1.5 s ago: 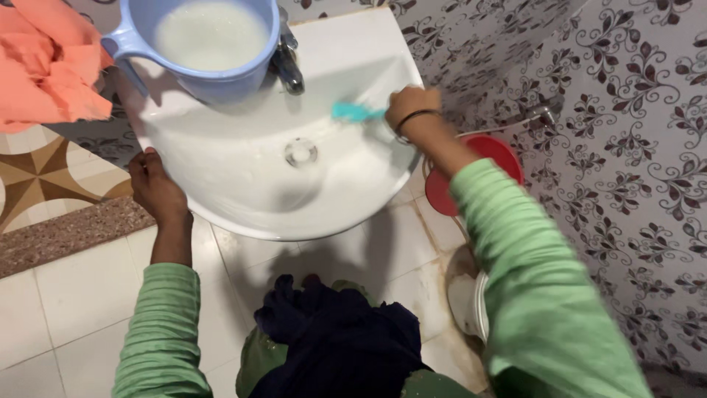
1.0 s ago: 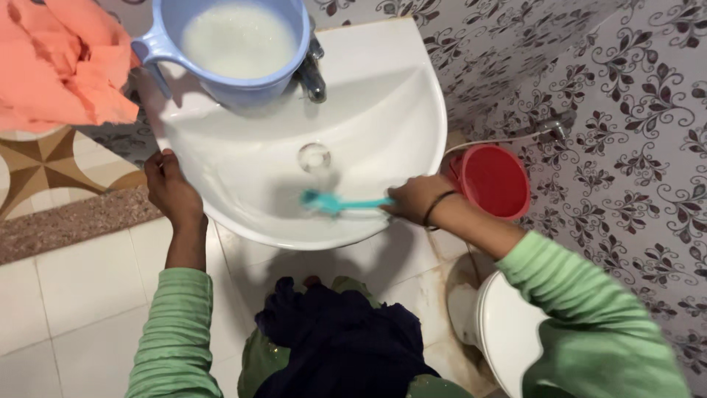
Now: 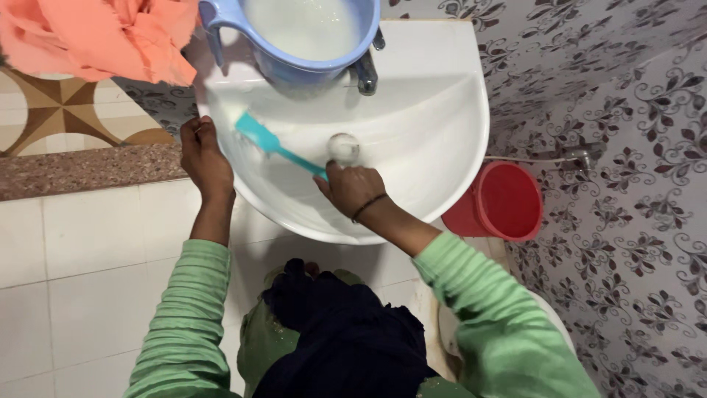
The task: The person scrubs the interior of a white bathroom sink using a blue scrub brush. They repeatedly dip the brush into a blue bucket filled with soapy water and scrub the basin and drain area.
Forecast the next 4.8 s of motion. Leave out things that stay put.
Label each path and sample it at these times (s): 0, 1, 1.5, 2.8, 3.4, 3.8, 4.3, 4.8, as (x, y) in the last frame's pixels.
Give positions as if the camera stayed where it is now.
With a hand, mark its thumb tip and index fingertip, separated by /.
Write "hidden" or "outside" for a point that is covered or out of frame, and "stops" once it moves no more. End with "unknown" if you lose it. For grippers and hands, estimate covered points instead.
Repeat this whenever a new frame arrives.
turquoise scrub brush: (294, 158) (305, 170) (410, 157) (373, 218) (381, 196) (300, 157) (292, 146) (376, 149)
right hand: (318, 182)/(336, 180) (333, 184)/(351, 195) (411, 174)/(426, 178) (412, 231)/(437, 224) (415, 205)/(427, 198) (320, 185)/(337, 183) (329, 173)/(345, 170) (397, 165)/(404, 169)

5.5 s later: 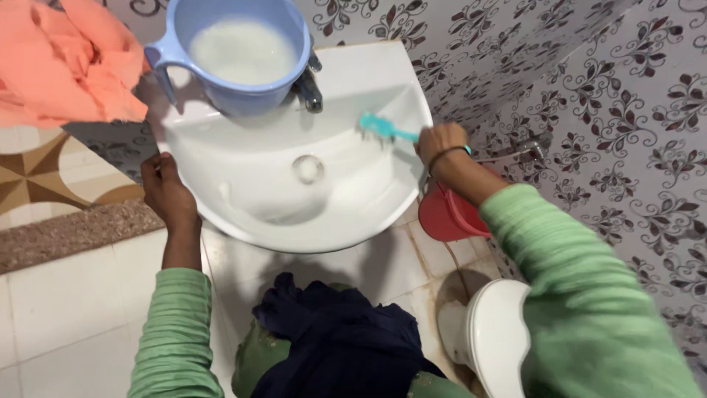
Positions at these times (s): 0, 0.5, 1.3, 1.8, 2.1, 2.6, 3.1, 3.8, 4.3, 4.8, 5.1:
turquoise scrub brush: (407, 135) (302, 208) (334, 186) (333, 181) (328, 183) (336, 187) (342, 205) (385, 142) (307, 182) (286, 181) (307, 207)
right hand: (418, 157)/(428, 155) (334, 216)/(352, 214) (353, 187)/(367, 186) (357, 197)/(357, 195) (352, 198)/(352, 195) (355, 212)/(358, 205) (360, 215)/(377, 207) (403, 160)/(403, 157) (327, 190)/(335, 188) (307, 189)/(321, 195) (335, 212)/(354, 210)

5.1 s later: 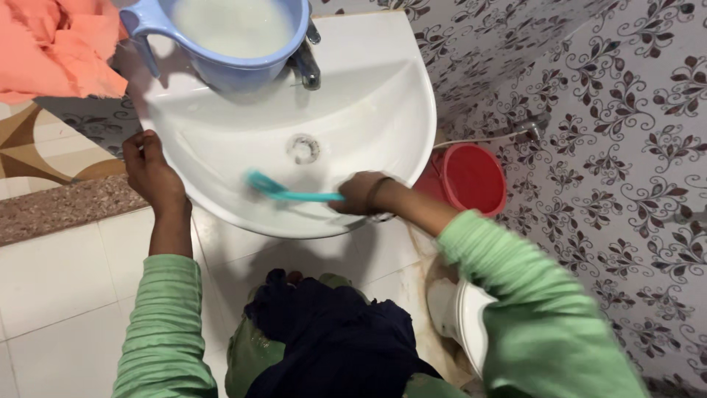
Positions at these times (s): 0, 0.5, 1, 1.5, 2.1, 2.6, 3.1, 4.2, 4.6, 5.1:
turquoise scrub brush: (304, 197) (326, 173) (414, 141) (291, 181) (284, 202) (239, 174) (229, 168) (287, 143) (271, 130) (188, 136)
left hand: (150, 136)/(154, 138) (157, 132)/(160, 136) (156, 131)/(162, 136) (170, 139)/(143, 130) (288, 230)/(284, 205) (249, 211)/(241, 206) (232, 207)/(219, 195) (283, 146)/(277, 154) (275, 136)/(265, 136) (170, 171)/(171, 160)
right hand: (333, 203)/(352, 201) (346, 182)/(354, 179) (424, 159)/(434, 159) (321, 211)/(318, 185) (386, 208)/(374, 190) (411, 134)/(419, 117) stops

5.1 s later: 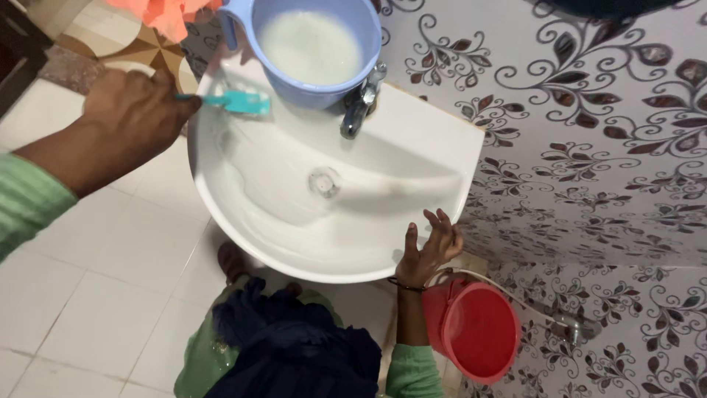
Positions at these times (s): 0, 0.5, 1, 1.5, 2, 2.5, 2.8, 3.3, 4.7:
turquoise scrub brush: (214, 101) (254, 130) (282, 228) (225, 168) (225, 126) (239, 112) (287, 239) (324, 257) (352, 247)
left hand: (177, 115)/(190, 110) (236, 138)/(229, 143) (260, 243)/(279, 228) (194, 194)/(192, 188) (198, 168)/(207, 144) (230, 193)/(239, 177) (240, 248)/(255, 231) (301, 279)/(318, 253) (324, 272)/(341, 248)
right hand: (410, 224)/(424, 215) (413, 224)/(432, 214) (413, 226)/(426, 217) (413, 224)/(427, 216) (418, 228)/(434, 219) (418, 227)/(441, 215) (417, 225)/(437, 214) (425, 224)/(442, 212) (429, 223)/(440, 211)

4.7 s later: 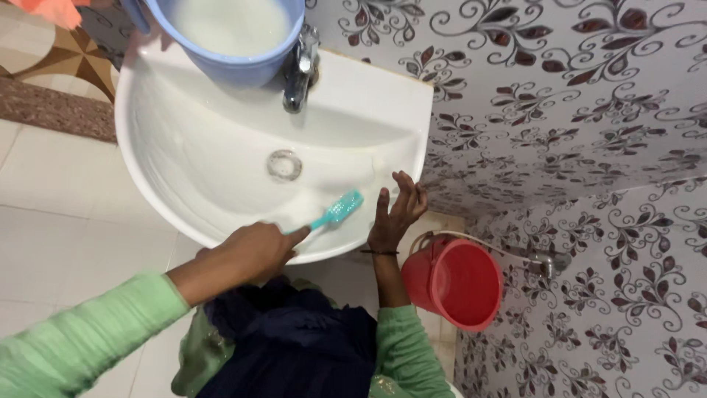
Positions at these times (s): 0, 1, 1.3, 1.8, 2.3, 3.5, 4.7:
turquoise scrub brush: (312, 227) (260, 196) (302, 220) (327, 204) (190, 165) (321, 182) (332, 174)
left hand: (287, 256)/(301, 230) (250, 214)/(258, 197) (282, 237)/(302, 215) (310, 230)/(321, 204) (166, 191)/(182, 171) (297, 208)/(317, 183) (311, 207)/(326, 182)

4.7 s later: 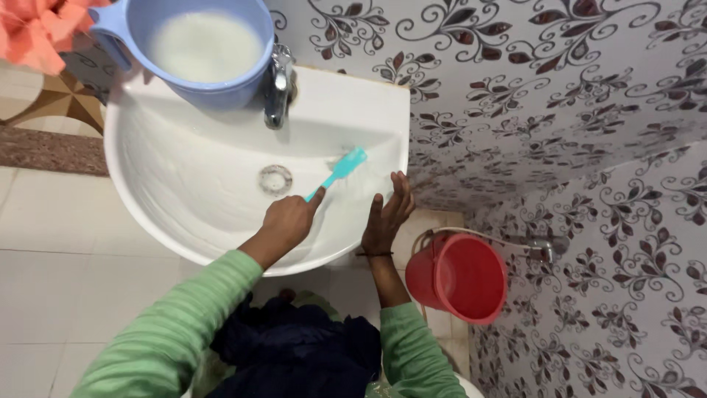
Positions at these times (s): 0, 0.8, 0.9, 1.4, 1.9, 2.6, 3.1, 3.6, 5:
turquoise scrub brush: (324, 185) (304, 211) (297, 238) (315, 224) (343, 194) (318, 237) (299, 213) (339, 178) (295, 226)
left hand: (307, 219)/(319, 192) (290, 237)/(304, 209) (277, 269)/(294, 238) (303, 251)/(320, 217) (331, 222)/(340, 193) (309, 257)/(328, 227) (287, 241)/(303, 211) (320, 209)/(334, 184) (264, 249)/(286, 228)
right hand: (377, 198)/(393, 176) (382, 205)/(402, 178) (382, 204)/(402, 177) (383, 207)/(405, 181) (384, 204)/(416, 184) (390, 204)/(417, 182) (380, 197)/(409, 178) (381, 197)/(409, 178) (375, 193)/(407, 178)

